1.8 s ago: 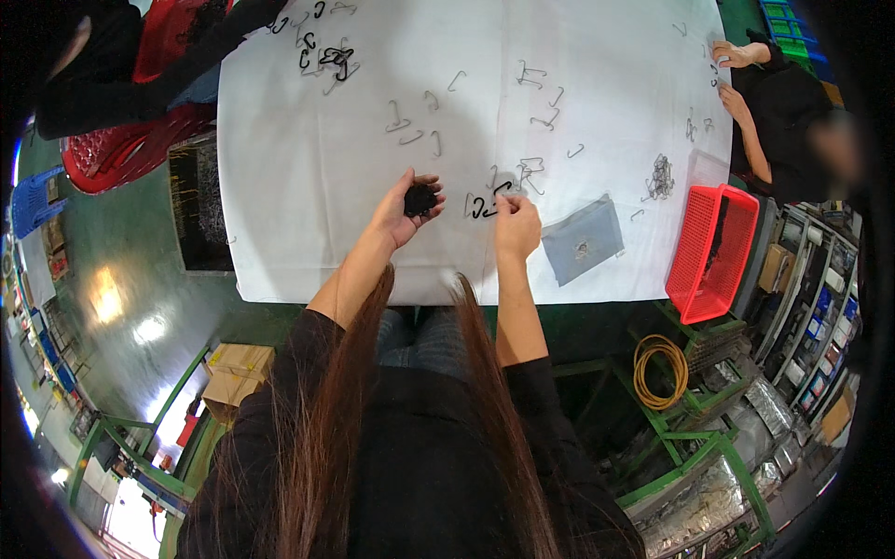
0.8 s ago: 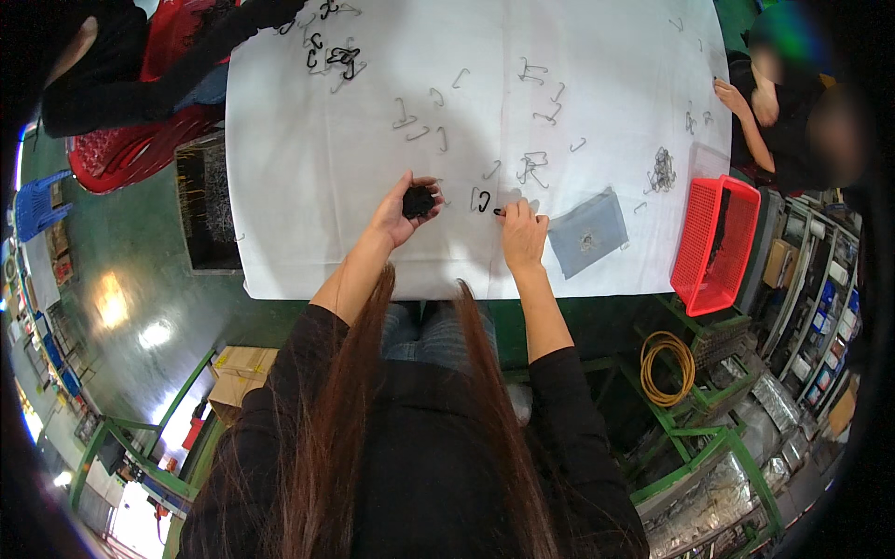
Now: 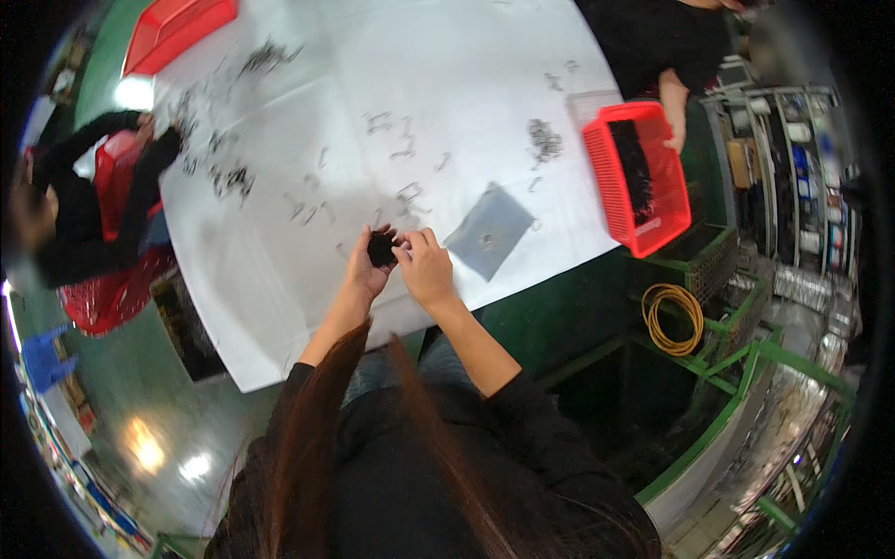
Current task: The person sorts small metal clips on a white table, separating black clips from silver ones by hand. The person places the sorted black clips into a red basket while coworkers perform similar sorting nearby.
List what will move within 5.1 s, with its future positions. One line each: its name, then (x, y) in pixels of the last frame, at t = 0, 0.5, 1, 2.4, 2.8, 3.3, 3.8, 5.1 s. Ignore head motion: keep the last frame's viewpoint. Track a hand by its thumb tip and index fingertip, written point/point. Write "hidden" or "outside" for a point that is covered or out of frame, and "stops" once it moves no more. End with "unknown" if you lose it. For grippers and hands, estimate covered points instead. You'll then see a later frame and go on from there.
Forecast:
bunch of black clips: (380, 249) (541, 142) (356, 125) hidden hidden hidden hidden hidden
left hand: (364, 225)/(387, 226) (525, 118)/(544, 119) (327, 119)/(344, 97) (266, 182)/(256, 180) (310, 260)/(281, 259) (316, 270)/(284, 267) (325, 272)/(290, 270) (332, 249)/(297, 246)
right hand: (402, 248)/(408, 240) (587, 273)/(586, 270) (539, 223)/(537, 220) (544, 171)/(562, 159) (456, 148)/(466, 121) (514, 66)/(529, 53) (469, 24)/(475, 7) (476, 181)/(496, 157)

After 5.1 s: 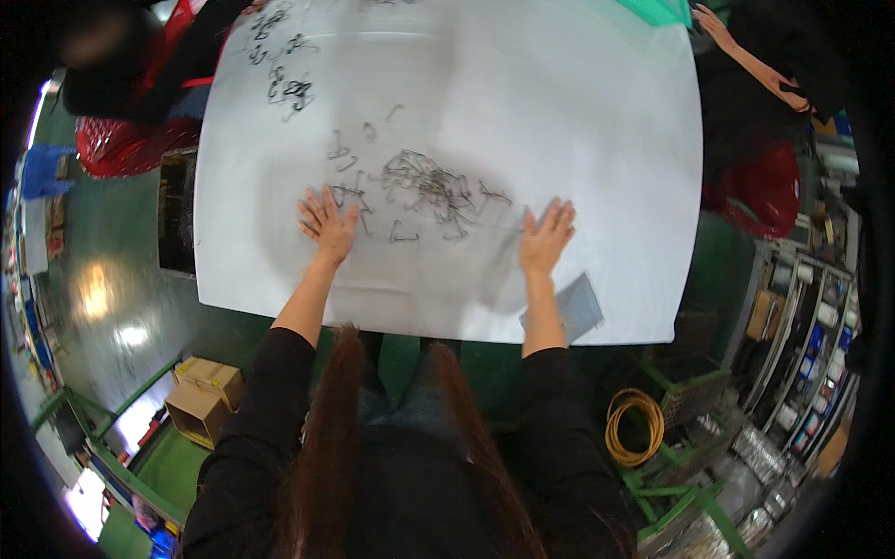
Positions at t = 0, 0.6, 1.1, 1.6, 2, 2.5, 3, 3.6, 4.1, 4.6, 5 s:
pile of silver clips: (427, 183) (427, 183) (427, 183) (427, 183) (223, 234) stops
small bunch of black clips: hidden hidden hidden hidden hidden hidden hidden hidden hidden (272, 215) (254, 221)
left hand: (356, 209)/(323, 188) (251, 231)/(231, 214) (335, 265)/(335, 245) (370, 205)/(374, 177) (254, 199)/(244, 176) (284, 123)/(274, 114) (255, 146)/(250, 146) (264, 166)/(264, 165) (258, 179)/(262, 182) (281, 212)/(282, 209) (251, 208)/(262, 204)
right hand: (530, 215)/(561, 202) (370, 128)/(390, 104) (326, 146)/(329, 118) (321, 107)/(323, 83) (284, 96)/(281, 84) (342, 118)/(347, 113) (326, 117)/(324, 120) (310, 138)/(320, 133) (315, 141)/(327, 137) (294, 138)/(303, 137) (277, 143)/(283, 141)

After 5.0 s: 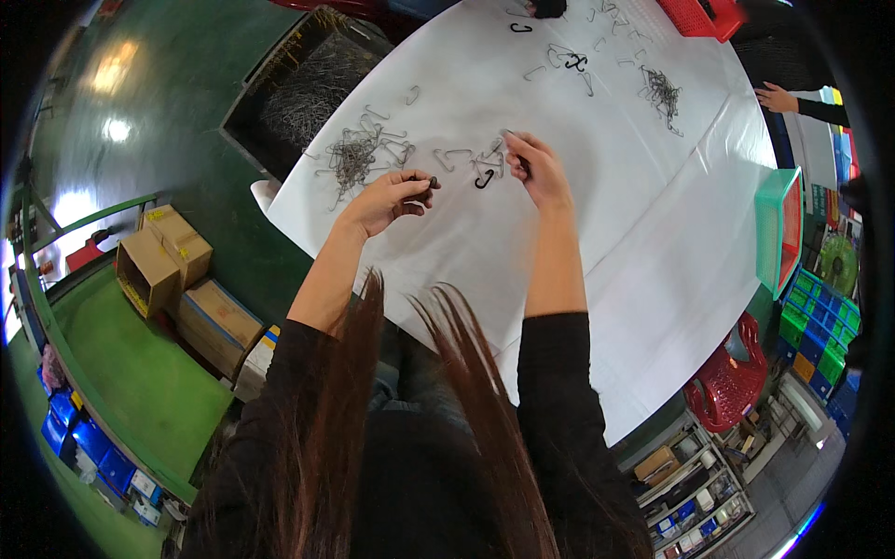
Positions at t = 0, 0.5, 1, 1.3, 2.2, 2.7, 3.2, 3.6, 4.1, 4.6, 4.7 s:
pile of silver clips: (661, 94) (661, 94) (661, 94) (661, 94) (641, 80) (511, 93) (499, 135) stops
small bunch of black clips: (417, 197) (424, 197) (500, 176) (592, 87) hidden hidden hidden hidden hidden hidden hidden
left hand: (426, 183)/(436, 186) (422, 168)/(438, 185) (492, 148)/(513, 159) (592, 64)/(602, 72) (665, 104)/(674, 89) (567, 109)/(567, 74) outside (562, 71)/(591, 76) (638, 66)/(652, 60) (541, 86)/(565, 80) (535, 56)/(554, 44)
right hand: (500, 144)/(501, 142) (491, 188)/(496, 182) (546, 186)/(554, 170) (596, 225)/(620, 227) (586, 231)/(616, 228) (593, 230)/(620, 227) (596, 233)/(620, 231) (599, 234)/(619, 234) (596, 233)/(618, 232) (600, 224)/(623, 226) (594, 216)/(619, 219)

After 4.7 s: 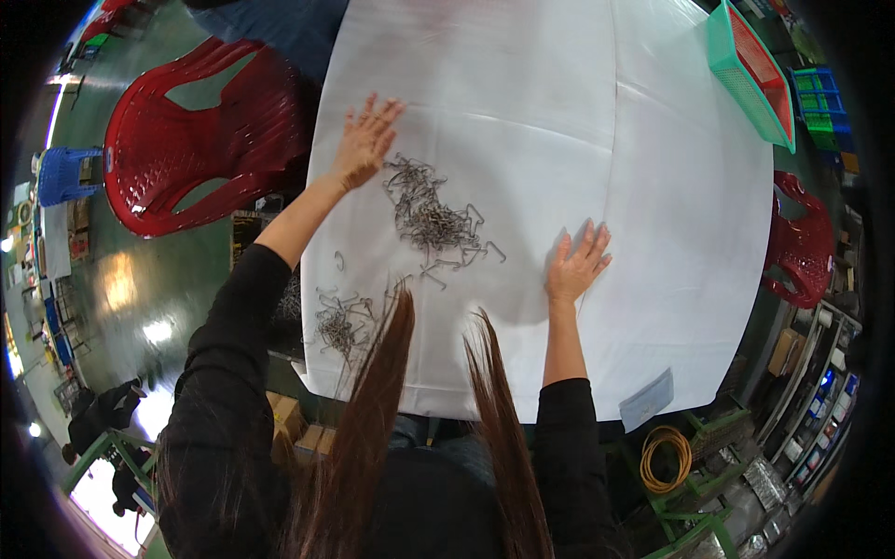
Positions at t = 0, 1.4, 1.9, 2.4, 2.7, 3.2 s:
pile of silver clips: (340, 326) (310, 297) (273, 298) hidden hidden hidden
pile of silver clips: (432, 218) (314, 287) (273, 298) hidden hidden hidden
left hand: (401, 142)/(409, 112) (352, 307)/(350, 283) (357, 277)/(350, 246) (365, 365)/(374, 350) (276, 310)/(262, 287) (340, 444)/(319, 430)
right hand: (559, 235)/(585, 220) (499, 361)/(506, 336) (496, 366)/(505, 337) (492, 364)/(502, 334) (525, 379)/(542, 358) (627, 379)/(658, 384)

